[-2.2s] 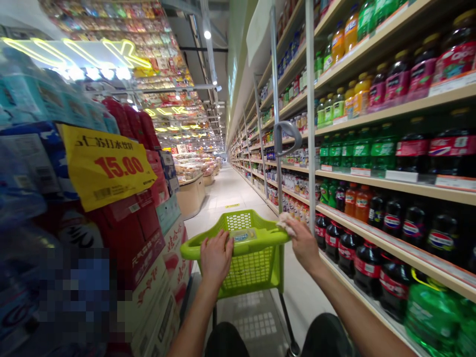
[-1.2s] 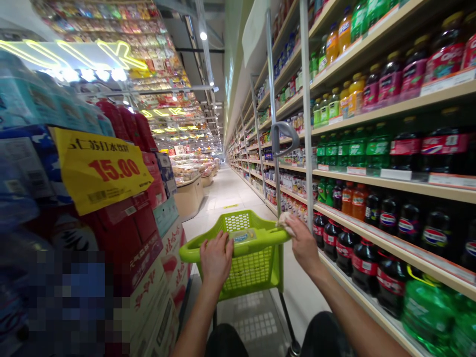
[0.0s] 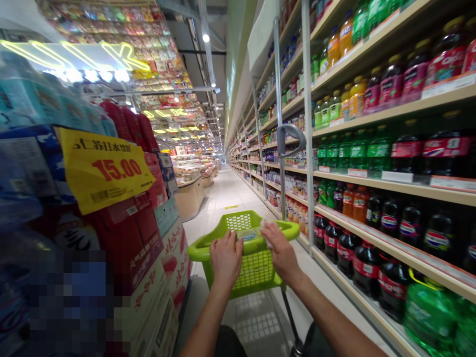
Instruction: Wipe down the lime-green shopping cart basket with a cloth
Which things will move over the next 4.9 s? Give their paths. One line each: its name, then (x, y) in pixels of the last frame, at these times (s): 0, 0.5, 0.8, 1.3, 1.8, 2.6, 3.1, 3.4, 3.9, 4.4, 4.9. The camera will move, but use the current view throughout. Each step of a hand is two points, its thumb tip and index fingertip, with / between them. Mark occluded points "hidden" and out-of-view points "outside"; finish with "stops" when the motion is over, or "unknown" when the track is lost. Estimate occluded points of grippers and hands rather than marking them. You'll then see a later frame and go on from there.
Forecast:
lime-green shopping cart: (245, 253) (246, 250) (251, 249) (261, 249) (266, 245) (256, 246) (254, 249) (254, 248) stops
small white cloth: (266, 227) (268, 226) (283, 218) (271, 226) (288, 228) (290, 226) (295, 224) (270, 240) (276, 238) (295, 255) (302, 261)
left hand: (240, 239)/(236, 233) (244, 239)/(239, 232) (231, 241)/(227, 239) (257, 249)/(254, 240) (285, 248)/(278, 240) (281, 246)/(273, 237) (264, 255)/(260, 243) (264, 265)/(262, 246) (264, 267)/(261, 245) (264, 267)/(259, 245) (258, 267)/(253, 247)
right hand: (274, 243)/(261, 229) (281, 241)/(268, 227) (289, 228)/(279, 218) (279, 237)/(265, 222) (298, 238)/(285, 224) (302, 238)/(286, 229) (302, 232)/(288, 225) (276, 250)/(266, 244) (288, 248)/(274, 242) (305, 274)/(289, 263) (314, 275)/(298, 265)

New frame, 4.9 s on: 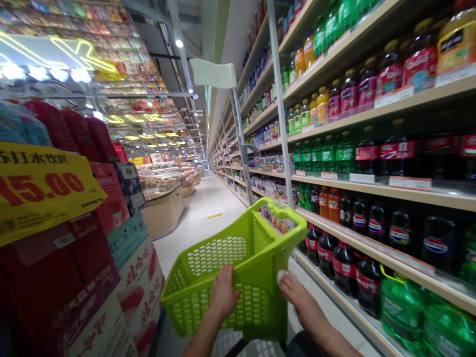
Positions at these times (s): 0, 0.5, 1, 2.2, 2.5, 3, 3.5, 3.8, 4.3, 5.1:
lime-green shopping cart: (236, 268) (236, 267) (237, 265) (235, 259) (235, 260) (236, 260) (238, 259) (243, 259) (239, 254) (246, 252)
small white cloth: (283, 278) (279, 269) (279, 254) (287, 217) (254, 244) (245, 247) (227, 256) (208, 268) (212, 267) (231, 263)
right hand: (296, 293)/(278, 283) (290, 290)/(273, 281) (286, 276)/(271, 267) (296, 235)/(285, 222) (262, 256)/(251, 251) (251, 257)/(240, 253) (234, 269)/(223, 263) (210, 281)/(200, 274) (219, 271)/(211, 261) (243, 258)/(242, 254)

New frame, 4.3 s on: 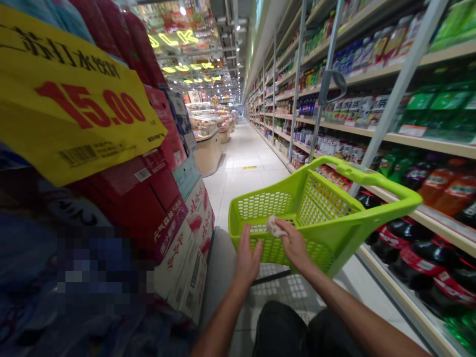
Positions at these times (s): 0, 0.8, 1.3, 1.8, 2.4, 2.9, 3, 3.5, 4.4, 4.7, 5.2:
lime-green shopping cart: (305, 220) (309, 218) (310, 222) (304, 223) (308, 223) (312, 224) (312, 225) (310, 224) (309, 229) (308, 229) (305, 222)
small white cloth: (274, 226) (292, 226) (285, 227) (299, 226) (258, 230) (242, 240) (243, 244) (269, 268) (246, 243) (268, 235) (287, 230)
left hand: (257, 240)/(250, 225) (289, 234)/(291, 221) (280, 234)/(283, 221) (293, 234)/(297, 221) (260, 235)/(262, 223) (244, 251)/(246, 238) (244, 259)/(247, 246) (263, 269)/(266, 258) (229, 259)/(228, 252) (246, 263)/(242, 252) (272, 266)/(266, 249)
right hand: (283, 232)/(274, 219) (312, 226)/(307, 220) (314, 228)/(312, 223) (324, 226)/(326, 221) (323, 227)/(325, 221) (328, 228)/(329, 222) (329, 229)/(330, 223) (327, 231)/(329, 222) (249, 260)/(241, 256) (270, 256)/(261, 250) (289, 251)/(279, 243)

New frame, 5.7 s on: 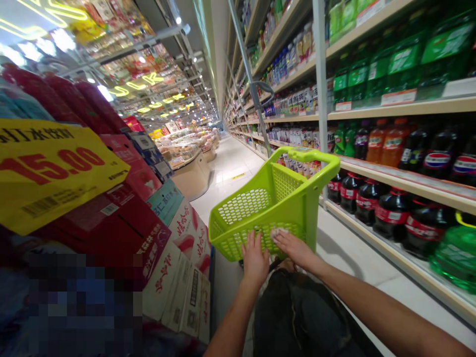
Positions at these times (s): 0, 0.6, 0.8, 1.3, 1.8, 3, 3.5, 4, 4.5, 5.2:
small white cloth: (277, 235) (286, 211) (295, 219) (312, 220) (310, 206) (286, 191) (267, 209) (253, 217) (245, 222) (260, 212)
left hand: (264, 249)/(260, 234) (268, 234)/(266, 217) (267, 235)/(265, 218) (265, 235)/(265, 221) (264, 236)/(266, 222) (252, 243)/(250, 224) (249, 246)/(244, 225) (237, 251)/(231, 231) (233, 254)/(225, 235) (229, 256)/(222, 237)
right hand: (280, 242)/(271, 239) (290, 226)/(280, 221) (297, 226)/(288, 222) (318, 224)/(306, 223) (319, 215)/(307, 211) (291, 200)/(282, 197) (271, 216)/(262, 212) (255, 227)/(248, 222) (249, 233)/(241, 229) (261, 221)/(252, 215)

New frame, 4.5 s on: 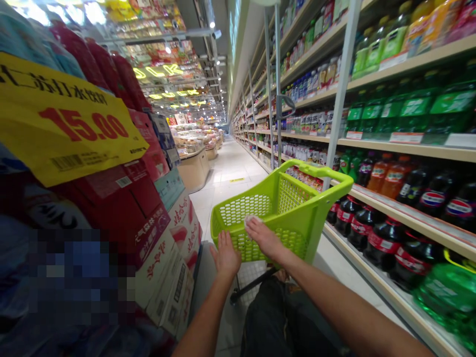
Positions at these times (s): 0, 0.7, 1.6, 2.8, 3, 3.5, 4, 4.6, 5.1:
small white cloth: (251, 222) (268, 215) (290, 201) (337, 180) (308, 197) (282, 209) (274, 213) (290, 204) (305, 195)
left hand: (234, 252)/(229, 231) (230, 253)/(224, 233) (248, 245)/(245, 223) (246, 250)/(244, 226) (247, 250)/(244, 226) (255, 244)/(250, 222) (256, 248)/(253, 224) stops
right hand: (254, 234)/(246, 228) (268, 224)/(259, 217) (289, 212)/(282, 205) (336, 190)/(327, 182) (309, 208)/(299, 202) (286, 220)/(276, 216) (276, 225)/(268, 220) (293, 212)/(284, 207) (307, 204)/(298, 199)

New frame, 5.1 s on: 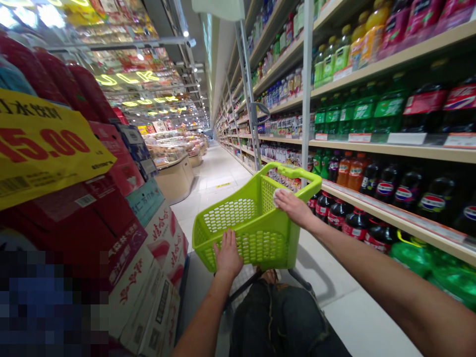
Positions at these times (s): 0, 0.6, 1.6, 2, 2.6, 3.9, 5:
small white cloth: (280, 196) (293, 187) (271, 205) (246, 220) (217, 247) (265, 237) (305, 202)
left hand: (236, 257)/(233, 232) (237, 257)/(233, 231) (235, 254)/(226, 233) (228, 257)/(222, 235) (205, 264)/(207, 241) (241, 251)/(242, 228) (257, 245)/(256, 221)
right hand: (282, 204)/(274, 201) (292, 198)/(285, 192) (271, 213)/(264, 206) (244, 236)/(236, 230) (218, 265)/(211, 260) (266, 247)/(257, 241) (311, 219)/(301, 208)

